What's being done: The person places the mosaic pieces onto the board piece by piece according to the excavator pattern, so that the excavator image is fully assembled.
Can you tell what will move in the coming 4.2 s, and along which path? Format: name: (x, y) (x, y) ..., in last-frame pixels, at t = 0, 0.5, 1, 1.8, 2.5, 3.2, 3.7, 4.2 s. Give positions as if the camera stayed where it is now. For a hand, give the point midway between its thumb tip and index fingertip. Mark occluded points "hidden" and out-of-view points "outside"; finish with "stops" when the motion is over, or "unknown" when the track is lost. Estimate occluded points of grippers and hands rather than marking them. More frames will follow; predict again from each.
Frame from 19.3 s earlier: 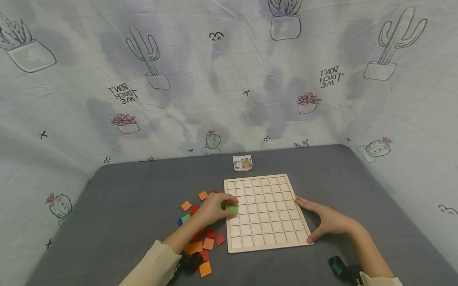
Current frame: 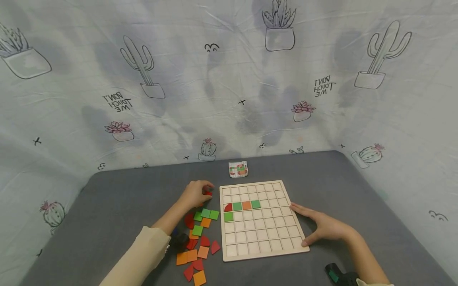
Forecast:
red quarter-circle tile: (208, 192) (208, 194) (212, 191) (252, 193) (255, 194) stops
left hand: (211, 194) (209, 195) (215, 192) (255, 196) (257, 195) (236, 194) (204, 199) (198, 203)

